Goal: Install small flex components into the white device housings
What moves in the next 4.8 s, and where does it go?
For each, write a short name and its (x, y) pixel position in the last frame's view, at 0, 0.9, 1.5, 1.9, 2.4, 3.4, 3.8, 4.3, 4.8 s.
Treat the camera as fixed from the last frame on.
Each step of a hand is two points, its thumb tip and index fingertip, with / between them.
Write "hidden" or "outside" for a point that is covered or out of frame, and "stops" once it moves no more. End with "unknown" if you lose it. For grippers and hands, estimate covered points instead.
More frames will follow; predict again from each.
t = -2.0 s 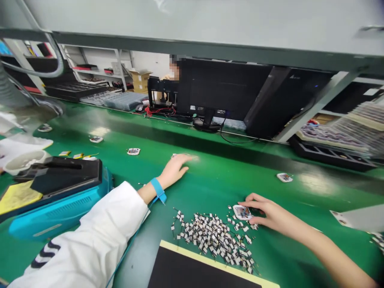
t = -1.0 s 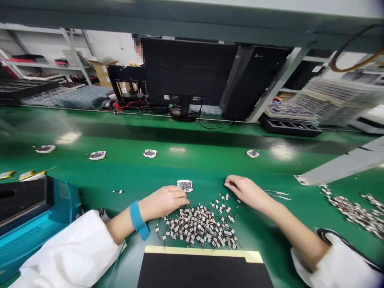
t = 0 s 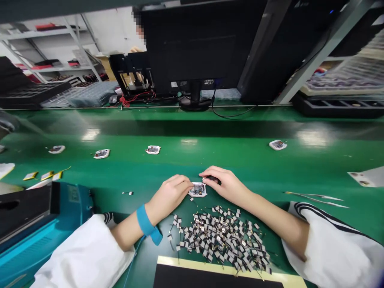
thin black stick tool: (213, 179) hidden hidden hidden hidden (219, 187) (207, 190) (205, 191) (204, 192)
left hand: (193, 189)/(195, 188) (200, 199)/(200, 198) (200, 198)/(199, 197) (199, 199)/(199, 197) (200, 200)/(200, 197) (198, 199)/(199, 198) (194, 198)/(196, 200) stops
right hand: (204, 183)/(200, 179) (201, 202)/(197, 186) (202, 202)/(198, 187) (203, 201)/(199, 187) (202, 201)/(199, 186) (215, 190)/(211, 187) (203, 194)/(206, 194) (201, 195)/(208, 198) (201, 194)/(210, 202)

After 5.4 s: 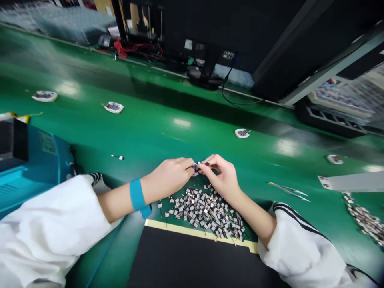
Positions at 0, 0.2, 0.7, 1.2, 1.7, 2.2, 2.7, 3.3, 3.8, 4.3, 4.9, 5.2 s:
white device housing: (197, 169) (192, 158) (198, 163) (197, 167) (199, 171) (199, 167) (200, 166) (202, 170) (195, 168) (170, 122) stops
white device housing: (242, 134) (242, 134) (242, 134) (242, 134) (242, 134) (242, 134) (242, 134) (242, 134) (242, 134) (218, 125) (213, 159) (211, 167)
thin black stick tool: (206, 165) (233, 149) hidden hidden hidden hidden hidden hidden hidden hidden hidden hidden
left hand: (189, 172)/(190, 173) (187, 167)/(192, 163) (190, 168)/(201, 145) (195, 175)/(201, 144) (196, 179)/(202, 147) (195, 175)/(200, 148) (200, 176)/(199, 149) (199, 179)/(199, 150) (199, 179)/(199, 154) (176, 132)/(176, 115) (190, 191)/(195, 185) (190, 185)/(193, 184)
right hand: (205, 163)/(211, 169) (224, 151)/(224, 156) (199, 161)/(197, 158) (198, 163)/(197, 161) (196, 162)/(197, 164) (202, 159)/(196, 160) (200, 157)/(199, 160) (199, 160)/(199, 162) (192, 164)/(191, 164) (221, 132)/(218, 119) (205, 163)/(202, 152) (206, 161)/(198, 160)

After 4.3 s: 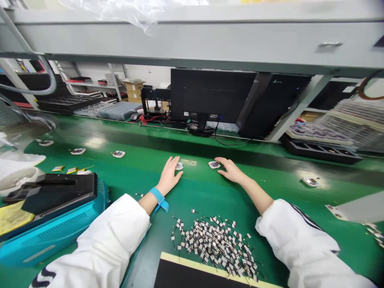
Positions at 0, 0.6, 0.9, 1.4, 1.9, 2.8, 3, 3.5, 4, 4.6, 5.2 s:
white device housing: (214, 165) (211, 189) (213, 194) (215, 191) (214, 189) (217, 190) stops
left hand: (183, 172)/(183, 160) (198, 222)/(202, 217) (198, 217)/(200, 216) (199, 200)/(202, 199) (202, 204)/(204, 204) (201, 202)/(204, 202) (201, 203)/(204, 202) stops
right hand: (220, 169)/(215, 160) (208, 196)/(205, 187) (209, 195)/(203, 194) (206, 209)/(203, 192) (201, 209)/(199, 195) (202, 207)/(199, 195) (202, 207)/(199, 195) (203, 207)/(200, 196) (203, 206)/(200, 196) (203, 206)/(200, 197) (214, 195)/(209, 192)

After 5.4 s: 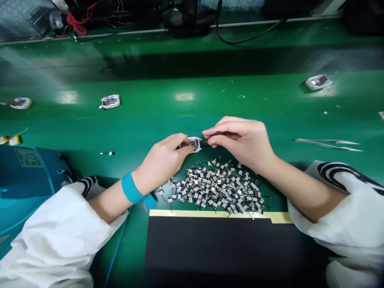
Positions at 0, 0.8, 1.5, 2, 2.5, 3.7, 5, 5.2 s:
white device housing: (194, 144) (191, 146) (190, 146) (190, 145) (191, 147) (186, 139) (195, 146) (195, 146)
thin black stick tool: (213, 135) (206, 144) (204, 141) (203, 140) (203, 141) hidden hidden hidden
left hand: (193, 150)/(195, 149) (189, 151)/(192, 151) (190, 151)/(194, 151) (189, 150)/(193, 150) (189, 149)/(194, 150) (188, 148)/(191, 119) (196, 155)/(189, 121) (197, 156)/(188, 121)
right hand: (206, 139)/(202, 138) (201, 152)/(202, 151) (199, 146)/(209, 150) (196, 144)/(213, 148) (192, 146)/(214, 147) (189, 139)/(191, 138) (190, 136)/(190, 137) (189, 135)/(191, 138)

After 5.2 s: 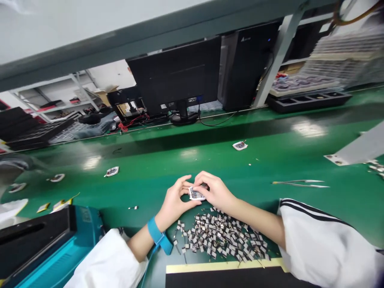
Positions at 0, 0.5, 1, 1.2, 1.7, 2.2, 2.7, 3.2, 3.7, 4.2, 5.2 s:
white device housing: (197, 194) (193, 193) (192, 192) (190, 196) (187, 203) (186, 200) (160, 169) (156, 169) stops
white device housing: (240, 146) (240, 146) (240, 146) (240, 146) (240, 146) (240, 146) (223, 150) (212, 166) (197, 184) (197, 185) (191, 184)
left hand: (202, 202)/(192, 177) (201, 203)/(191, 179) (199, 200)/(187, 178) (201, 204)/(189, 180) (202, 213)/(193, 182) (202, 208)/(194, 183) (169, 173)/(167, 161) (203, 207)/(218, 214) (207, 211)/(212, 210) (203, 209)/(205, 209) (192, 189)/(194, 188)
right hand: (194, 187)/(195, 189) (196, 188)/(197, 191) (200, 188)/(191, 185) (199, 191)/(194, 191) (192, 190)/(195, 194) (191, 192)/(192, 193) (231, 150)/(222, 143) (214, 170)/(211, 163) (201, 188)/(195, 178) (201, 189)/(195, 179) (192, 194)/(187, 182)

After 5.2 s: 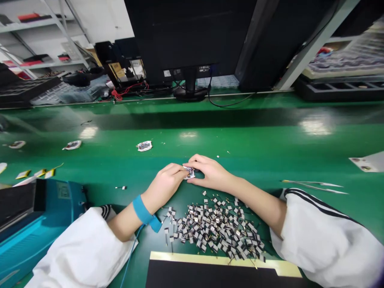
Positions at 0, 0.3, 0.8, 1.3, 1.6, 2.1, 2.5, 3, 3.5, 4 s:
right hand: (188, 181)/(183, 168) (188, 181)/(184, 167) (189, 180)/(185, 166) (189, 180)/(185, 166) (190, 180)/(186, 167) (190, 180)/(186, 167) (190, 180)/(186, 168) (190, 179)/(186, 168) (201, 167)/(191, 163) (204, 173)/(207, 170)

